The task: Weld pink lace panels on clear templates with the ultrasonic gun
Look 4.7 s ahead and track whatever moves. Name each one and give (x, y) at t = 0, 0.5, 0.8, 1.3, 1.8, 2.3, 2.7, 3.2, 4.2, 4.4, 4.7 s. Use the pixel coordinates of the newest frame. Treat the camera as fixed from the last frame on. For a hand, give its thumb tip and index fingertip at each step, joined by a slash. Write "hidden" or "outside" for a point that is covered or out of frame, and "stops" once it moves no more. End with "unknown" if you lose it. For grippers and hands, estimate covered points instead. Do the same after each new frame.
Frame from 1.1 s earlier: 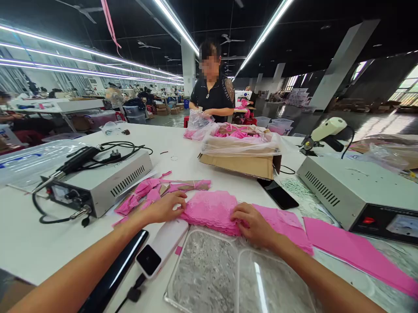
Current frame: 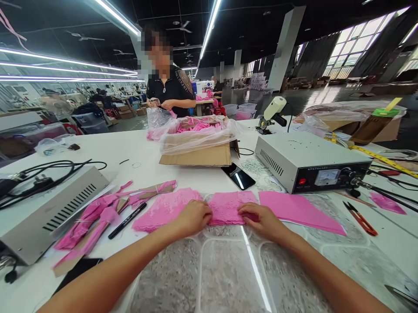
sheer pink lace panel: (232, 207) (233, 204) (231, 219) (234, 272) (237, 271) (234, 271) (237, 271) (231, 275) (238, 268) stops
left hand: (216, 220)/(215, 212) (215, 206)/(215, 212) (203, 238)/(206, 249) (202, 293)/(211, 293) (199, 297)/(214, 294) (198, 296)/(211, 297) (198, 297)/(211, 298) (189, 301)/(199, 301) (188, 312)/(199, 309) stops
right hand: (245, 216)/(238, 217) (231, 212)/(228, 210) (265, 221)/(256, 220) (270, 276)/(261, 272) (281, 244)/(279, 246) (262, 273)/(258, 281) (267, 267)/(273, 282) outside (210, 299)/(207, 305) stops

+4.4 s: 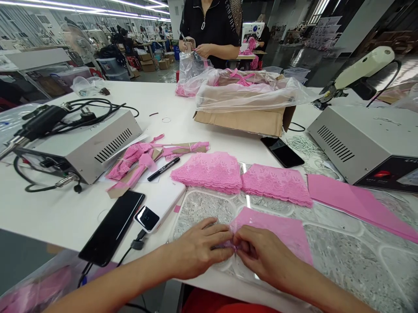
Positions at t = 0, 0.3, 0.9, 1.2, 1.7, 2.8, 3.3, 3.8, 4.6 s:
sheer pink lace panel: (274, 233) (275, 234) (275, 234) (276, 235) (268, 237) (265, 227) stops
sheer pink lace panel: (277, 183) (277, 183) (277, 183) (277, 183) (277, 183) (282, 179) (283, 179) (288, 178) (310, 172)
left hand: (224, 253)/(233, 253) (224, 254)/(232, 254) (223, 255)/(232, 253) (223, 254)/(232, 253) (223, 249)/(236, 248) (247, 185)/(244, 184) (252, 183)/(249, 180) (251, 177)/(250, 180) (300, 182)/(286, 176)
right hand: (242, 249)/(238, 252) (243, 250)/(239, 254) (243, 248)/(244, 256) (238, 244)/(245, 255) (316, 274)/(326, 292) (259, 186)/(256, 190) (258, 184)/(256, 189) (254, 181)/(252, 183) (326, 156)/(323, 159)

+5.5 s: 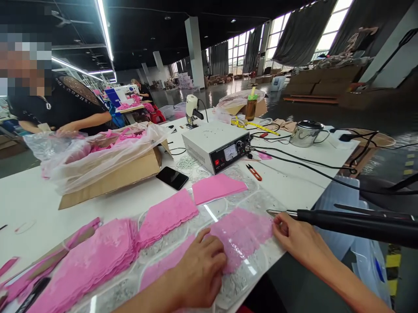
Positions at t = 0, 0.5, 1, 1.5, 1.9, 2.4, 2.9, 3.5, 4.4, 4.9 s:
plain pink fabric panel: (217, 187) (212, 188) (214, 189) (213, 188) (228, 214) (244, 232) (251, 233) (231, 240) (235, 240) (235, 244)
left hand: (218, 272)/(224, 271) (207, 196)/(206, 190) (207, 197)/(206, 191) (209, 192)/(209, 187) (213, 222)/(213, 227) (225, 251)/(226, 261) (241, 229)/(243, 239) (274, 228)/(273, 231) (268, 220)/(272, 231) (266, 217)/(271, 225)
right hand: (275, 227)/(276, 231) (225, 188)/(222, 191) (226, 189)/(222, 191) (217, 194)/(214, 192) (249, 204)/(243, 206) (270, 227)/(262, 229) (283, 227)/(276, 224) (289, 226)/(282, 225) (282, 226)/(279, 225) (283, 226)/(281, 230)

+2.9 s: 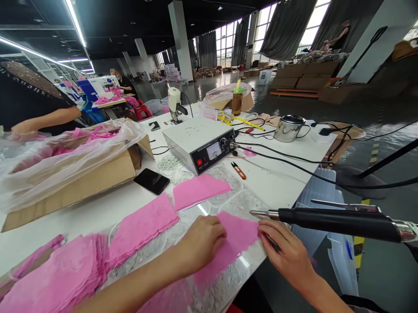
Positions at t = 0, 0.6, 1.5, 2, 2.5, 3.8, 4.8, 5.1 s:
plain pink fabric panel: (232, 239) (214, 247) (218, 247) (218, 250) (217, 254) (230, 240) stops
plain pink fabric panel: hidden hidden hidden hidden hidden outside (140, 298) (140, 298)
left hand: (221, 236)/(224, 247) (255, 230)/(255, 234) (249, 223)/(253, 235) (247, 220)/(253, 228) (245, 219)/(250, 226) outside outside (182, 281)/(195, 281)
right hand: (263, 231)/(256, 229) (269, 229)/(262, 229) (263, 230)/(260, 228) (264, 230)/(261, 234) (264, 230)/(261, 228) outside (269, 252)/(269, 250) (277, 247)/(275, 246)

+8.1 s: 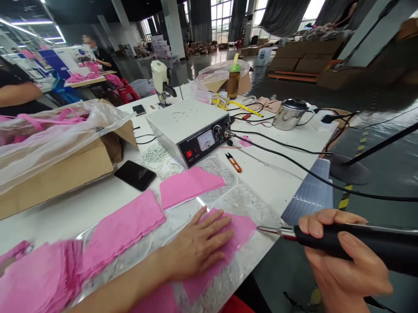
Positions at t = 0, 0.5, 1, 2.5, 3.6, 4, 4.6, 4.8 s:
black ultrasonic welding gun: (356, 243) (293, 274) (265, 295) (254, 304) outside outside outside outside
left hand: (224, 256)/(233, 234) (196, 299)/(204, 265) (198, 302)/(206, 267) (198, 301)/(206, 268) outside outside outside outside
right hand: (336, 225)/(335, 223) (299, 274)/(295, 261) (248, 309)/(244, 289) outside outside outside outside outside

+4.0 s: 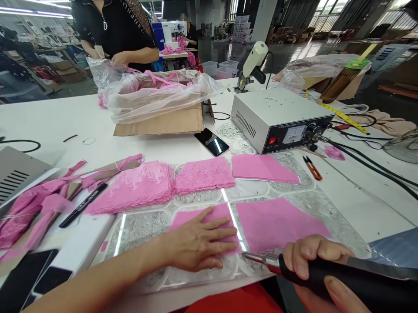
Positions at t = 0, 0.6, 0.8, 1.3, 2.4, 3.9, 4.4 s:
black ultrasonic welding gun: (346, 280) (343, 279) (338, 278) (336, 275) hidden hidden (173, 275)
left hand: (225, 270)/(236, 250) (227, 277)/(240, 250) (227, 276)/(240, 249) (227, 275)/(239, 249) (175, 251)/(185, 244) (178, 250)/(184, 238) (177, 247)/(183, 237)
right hand: (330, 270)/(323, 264) (331, 272)/(323, 263) (329, 269)/(323, 264) (321, 265)/(317, 257) unknown

